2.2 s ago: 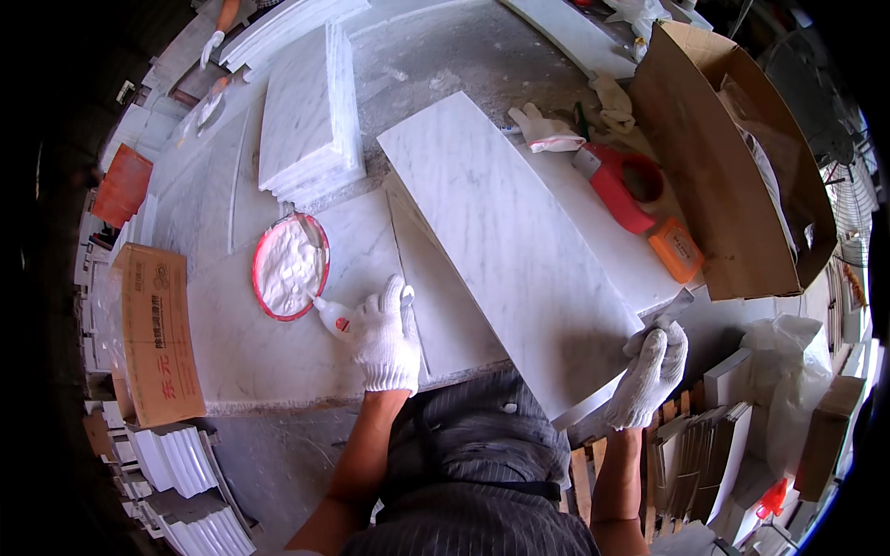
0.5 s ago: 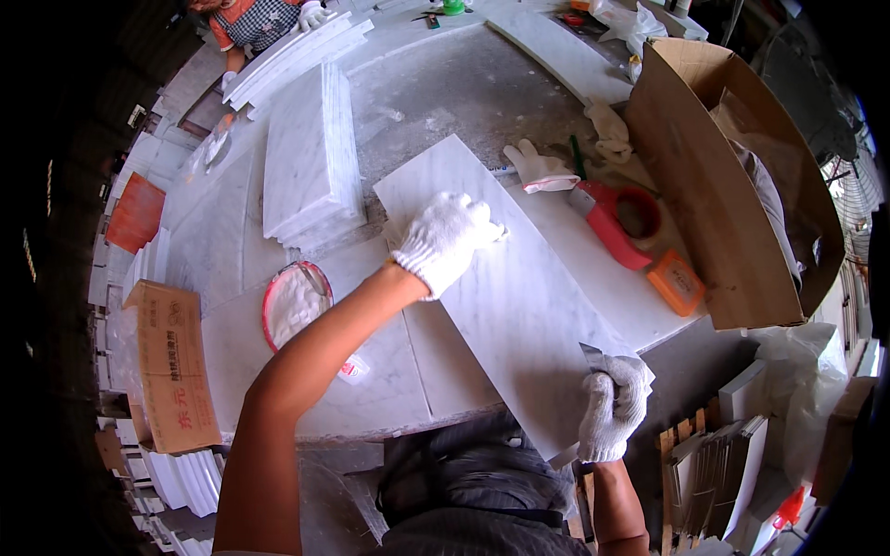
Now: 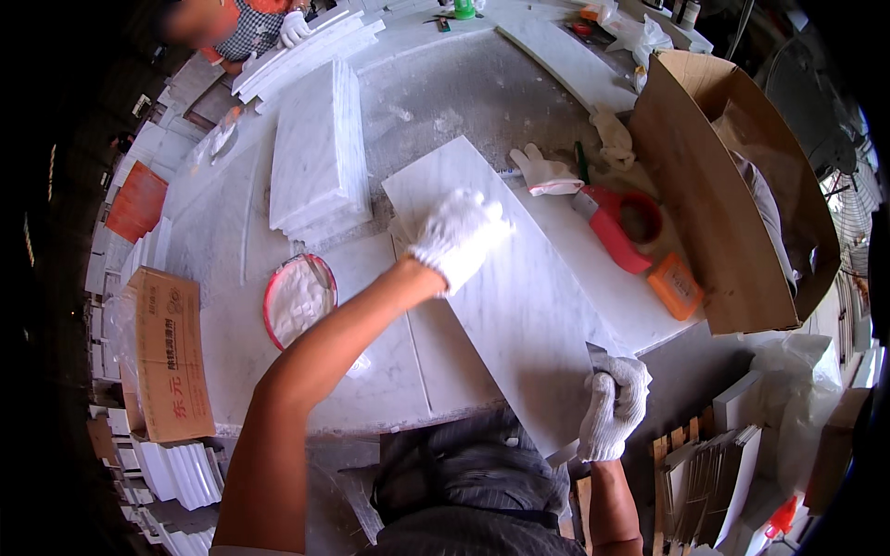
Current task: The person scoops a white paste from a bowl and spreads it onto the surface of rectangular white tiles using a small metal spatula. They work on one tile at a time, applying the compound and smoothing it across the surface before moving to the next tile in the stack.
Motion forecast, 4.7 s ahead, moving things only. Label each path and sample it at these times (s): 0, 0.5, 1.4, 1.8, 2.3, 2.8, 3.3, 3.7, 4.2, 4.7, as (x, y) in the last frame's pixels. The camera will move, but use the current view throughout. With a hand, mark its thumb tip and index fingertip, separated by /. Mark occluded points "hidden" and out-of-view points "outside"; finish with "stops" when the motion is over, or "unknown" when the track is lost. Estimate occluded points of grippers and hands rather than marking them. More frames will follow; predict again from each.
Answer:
white marble tile: (506, 289) (506, 289) (506, 289) (507, 300) (509, 299) (503, 303) (464, 305) (302, 183) (292, 138) (303, 141)
small metal spatula: (598, 356) (605, 349) (684, 372) (639, 350) (633, 344) (571, 395) (625, 338) (549, 281) (522, 287) (529, 293)
small whitish rubbing piece: (509, 228) (496, 293) (423, 308) (414, 313) stops
left hand: (495, 227)/(500, 223) (481, 299)/(491, 292) (429, 331)/(421, 317) (491, 381)/(490, 379) (500, 382)/(500, 387) (484, 369)/(487, 364) (432, 351)/(440, 348) (263, 211)/(283, 209) (262, 159)/(282, 160) (272, 153)/(292, 159)
right hand: (598, 374)/(599, 367) (607, 371)/(604, 366) (697, 383)/(697, 370) (648, 377)/(642, 368) (646, 371)/(646, 365) (593, 419)/(596, 416) (628, 361)/(616, 361) (565, 305)/(559, 308) (541, 299)/(541, 288) (555, 311)/(550, 302)

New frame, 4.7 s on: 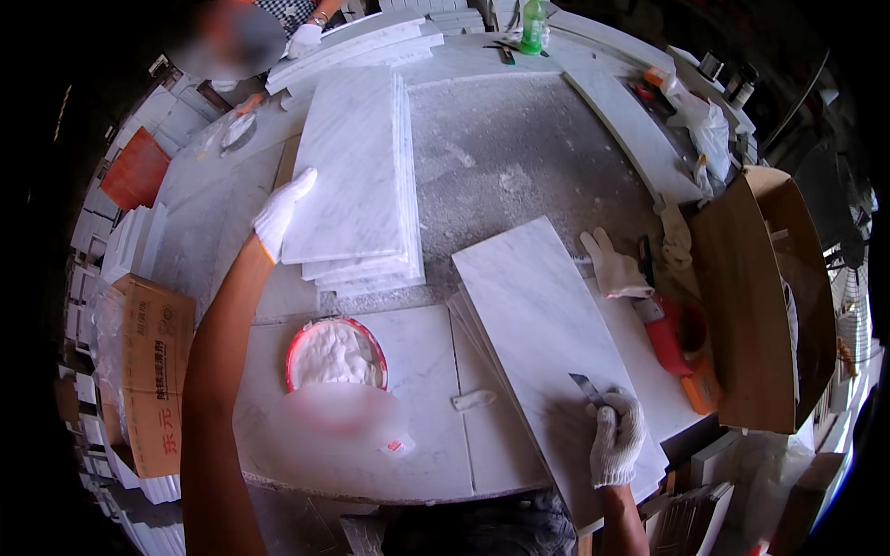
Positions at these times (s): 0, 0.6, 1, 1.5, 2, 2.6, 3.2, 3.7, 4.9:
small metal spatula: (587, 389) (656, 405) (689, 446) (724, 443) (706, 471) (730, 459) (701, 454) (671, 433) (367, 380)
small glue bottle with red label: (396, 442) (396, 442) (396, 442) (396, 442) (396, 442) (396, 442) (396, 442) (396, 442) (382, 466)
left hand: (309, 172)/(330, 183) (580, 449)/(607, 399) (535, 245)/(513, 201) (619, 525)/(650, 480) (578, 415)/(575, 357) (586, 424)/(570, 365) (554, 403)/(518, 356) (566, 440)/(544, 402) (416, 449)/(385, 442)
right hand: (609, 409)/(607, 401) (658, 426)/(643, 426) (691, 463)/(680, 460) (712, 469)/(703, 457) (700, 487)/(694, 481) (709, 489)/(712, 469) (688, 479)/(689, 460) (661, 460)/(660, 443) (400, 386)/(397, 373)

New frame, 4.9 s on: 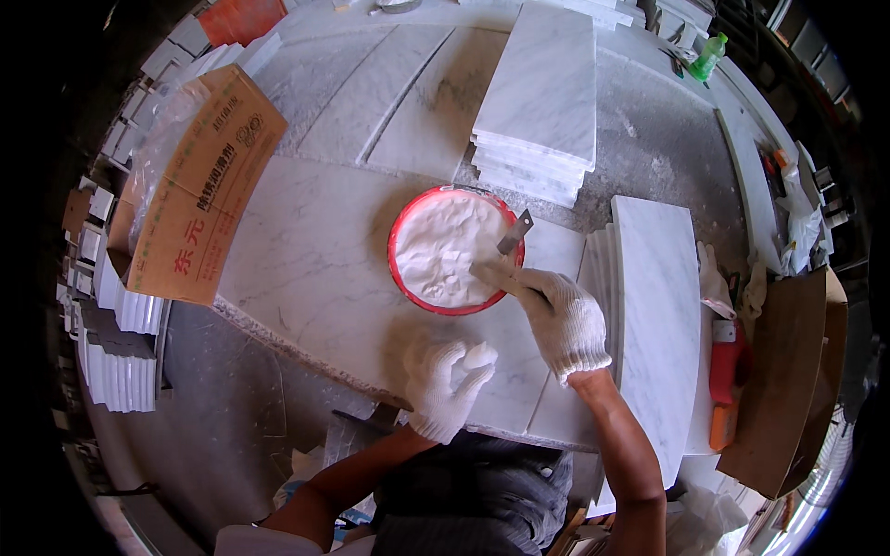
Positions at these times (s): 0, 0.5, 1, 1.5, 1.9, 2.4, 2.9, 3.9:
small metal spatula: (489, 271) (480, 277) (518, 275) (657, 303) (657, 272) (658, 257) (666, 261) (641, 259)
small glue bottle with red label: (460, 370) (460, 368) (461, 374) (524, 358) (557, 342) (559, 342) (557, 338) (551, 339)
left hand: (485, 367)/(463, 347) (490, 367)/(464, 347) (491, 364)/(483, 354) (528, 367)/(528, 353) (556, 351)/(557, 331) (553, 351)/(555, 336) (552, 349)/(549, 330) (541, 349)/(542, 338)
right hand: (526, 290)/(525, 277) (519, 294)/(518, 280) (548, 292)/(544, 281) (678, 326)/(672, 314) (670, 294)/(671, 283) (675, 287)/(676, 273) (675, 294)/(670, 292) (650, 287)/(652, 261)

